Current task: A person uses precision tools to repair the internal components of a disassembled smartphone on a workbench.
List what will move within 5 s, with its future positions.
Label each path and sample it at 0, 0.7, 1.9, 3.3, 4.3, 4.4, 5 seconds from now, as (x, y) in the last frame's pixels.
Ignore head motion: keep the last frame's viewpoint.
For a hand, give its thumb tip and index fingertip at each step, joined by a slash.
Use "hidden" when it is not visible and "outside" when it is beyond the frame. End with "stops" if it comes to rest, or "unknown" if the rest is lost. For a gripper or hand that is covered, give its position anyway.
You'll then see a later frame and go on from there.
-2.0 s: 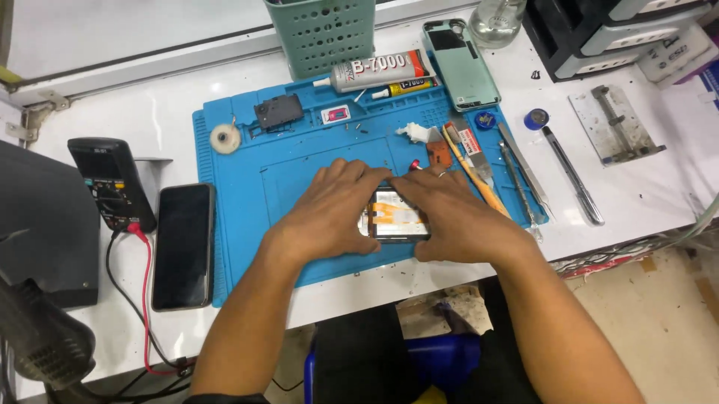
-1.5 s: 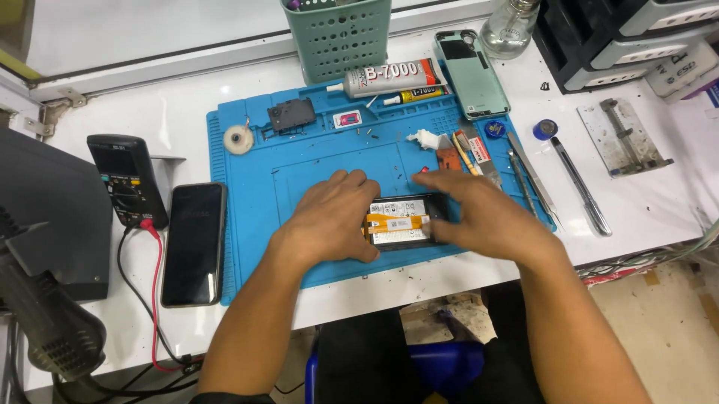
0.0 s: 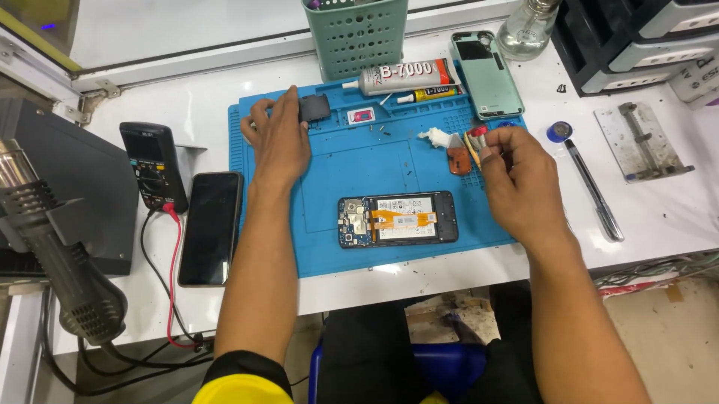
opened smartphone with exposed battery: (398, 219) (398, 219) (395, 219) (415, 202) stops
black motherboard cover plate: (311, 108) (340, 127) (347, 223) hidden (374, 203) stops
silver precision screwdriver with red cap: (483, 146) (488, 160) (458, 205) (466, 201) (457, 199) (457, 201) (451, 204)
left hand: (300, 125)/(293, 91) (337, 138)/(338, 104) (357, 249)/(350, 197) (409, 195)/(370, 181) (378, 227)/(386, 183) stops
right hand: (493, 153)/(483, 147) (497, 144)/(506, 130) (453, 193)/(451, 160) (455, 183)/(457, 156) (448, 181)/(449, 155) (448, 182)/(450, 154) (444, 192)/(441, 164)

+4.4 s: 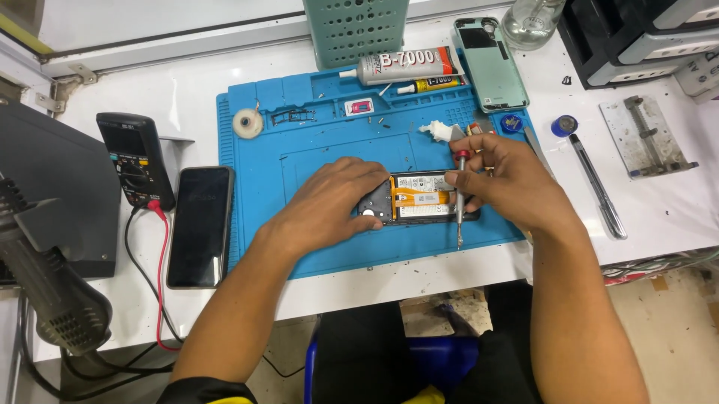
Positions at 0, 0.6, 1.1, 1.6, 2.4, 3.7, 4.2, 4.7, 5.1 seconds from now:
silver precision screwdriver with red cap: (461, 199) (455, 202) (459, 205) (460, 206) (453, 174) (442, 149) (443, 153) (456, 150) (463, 144)
left hand: (380, 227)/(388, 180) (380, 226)/(388, 181) (369, 209)/(379, 169) (365, 205)/(377, 170) (367, 202)/(373, 179) (389, 178)/(389, 176) (388, 185)/(388, 183) (366, 176)/(371, 192) (379, 169)/(376, 172)
right hand: (451, 179)/(453, 149) (447, 190)/(444, 159) (450, 191)/(446, 160) (453, 192)/(448, 160) (455, 163)/(465, 120) (446, 137)/(474, 118) (446, 143)/(473, 122) (460, 139)/(490, 116) (475, 132)/(497, 108)

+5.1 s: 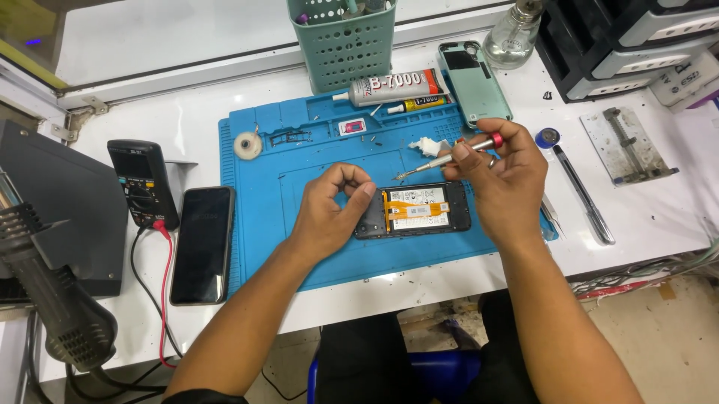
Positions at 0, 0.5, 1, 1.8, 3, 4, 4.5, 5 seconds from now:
silver precision screwdriver with red cap: (448, 158) (443, 168) (442, 166) (442, 166) (407, 196) hidden hidden (390, 203)
left hand: (371, 184)/(368, 187) (380, 191)/(389, 196) (378, 188)/(388, 191) (377, 185)/(392, 186) (377, 229)/(380, 203) stops
right hand: (458, 147)/(479, 124) (451, 158)/(469, 140) (452, 155)/(471, 133) (431, 170)/(483, 121) (395, 213)/(397, 164) (360, 223)/(361, 188) (357, 222)/(363, 184) (379, 219)/(375, 183)

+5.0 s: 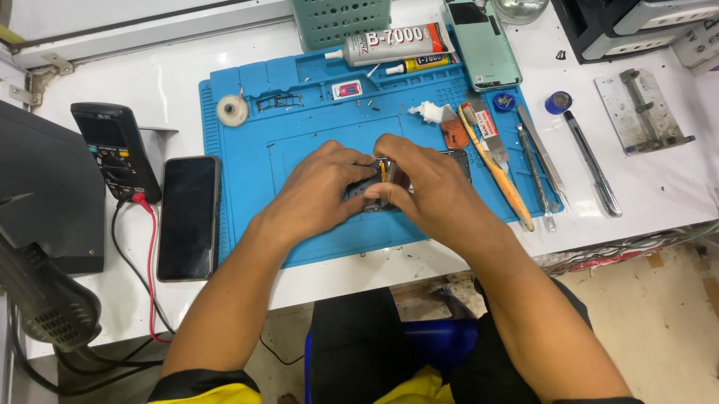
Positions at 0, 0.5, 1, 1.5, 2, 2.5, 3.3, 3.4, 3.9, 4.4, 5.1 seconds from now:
silver precision screwdriver with red cap: (389, 174) (396, 173) (378, 181) (384, 179) (396, 172) (435, 144) (438, 139) stops
left hand: (373, 200)/(376, 176) (370, 197)/(374, 174) (373, 202)/(379, 178) (376, 204)/(378, 181) (375, 199)/(378, 177) (388, 186)/(393, 177) (382, 167)/(387, 171) (379, 162)/(387, 174) stops
right hand: (376, 191)/(372, 152) (387, 184)/(385, 153) (377, 193)/(361, 160) (384, 195)/(365, 163) (387, 193)/(380, 146) (421, 153)/(450, 98) (422, 147)/(464, 94) (427, 146)/(470, 92) (433, 143)/(483, 89) (428, 147)/(477, 93) (427, 149)/(480, 96)

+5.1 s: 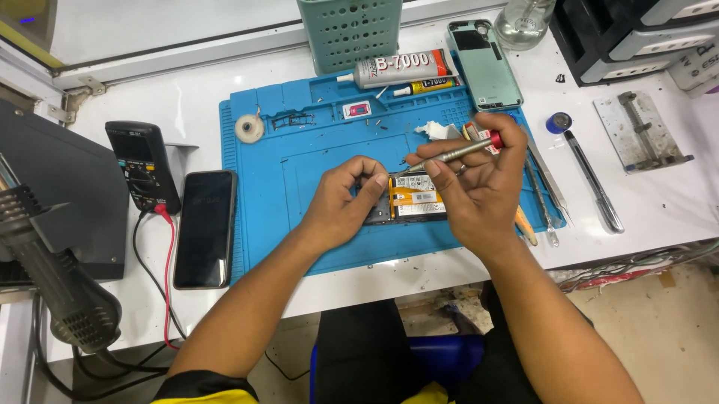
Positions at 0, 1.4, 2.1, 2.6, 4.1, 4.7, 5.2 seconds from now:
silver precision screwdriver with red cap: (447, 156) (419, 156) (414, 156) (388, 151) stops
left hand: (385, 175)/(390, 187) (374, 191)/(377, 176) (376, 191)/(379, 187) stops
right hand: (432, 165)/(480, 118) (409, 163)/(427, 123) (405, 165)/(418, 121) (390, 164)/(372, 120) (389, 149)/(380, 120) (393, 148)/(378, 121) (381, 147)/(379, 118)

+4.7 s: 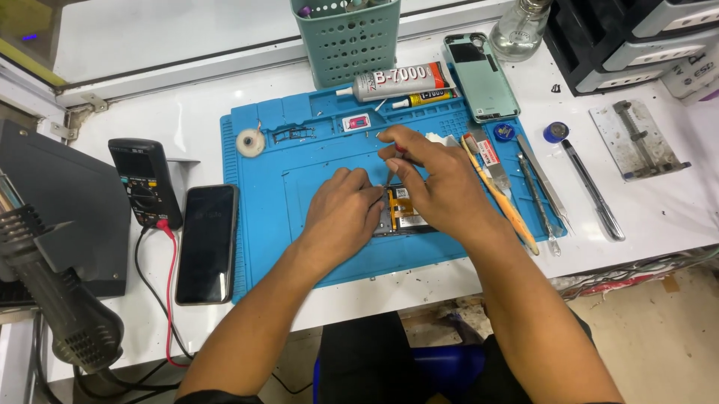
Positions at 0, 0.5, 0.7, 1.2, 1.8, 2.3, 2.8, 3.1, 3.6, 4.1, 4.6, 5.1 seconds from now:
silver precision screwdriver with red cap: (393, 167) (393, 163) (394, 166) (399, 165) (394, 171) (395, 168) (400, 171) (407, 165) (416, 163) (421, 164) (431, 160) (439, 156)
left hand: (380, 201)/(381, 192) (380, 205)/(381, 193) (380, 203)/(381, 193) (379, 203)/(381, 193) (379, 202)/(380, 194) (377, 204)/(380, 195) (380, 202)/(380, 196) (381, 202)/(379, 191) (381, 188)/(383, 183) (385, 189)/(388, 186) (381, 185)/(386, 189) (374, 179)/(384, 196)
right hand: (394, 162)/(379, 136) (382, 161)/(380, 133) (395, 166)/(379, 140) (399, 166)/(388, 137) (389, 169)/(380, 146) (392, 170)/(384, 142) (400, 169)/(390, 141) (406, 162)/(409, 135) (417, 158)/(426, 127) (418, 163)/(434, 128) (428, 154)/(449, 121) (442, 147)/(465, 113)

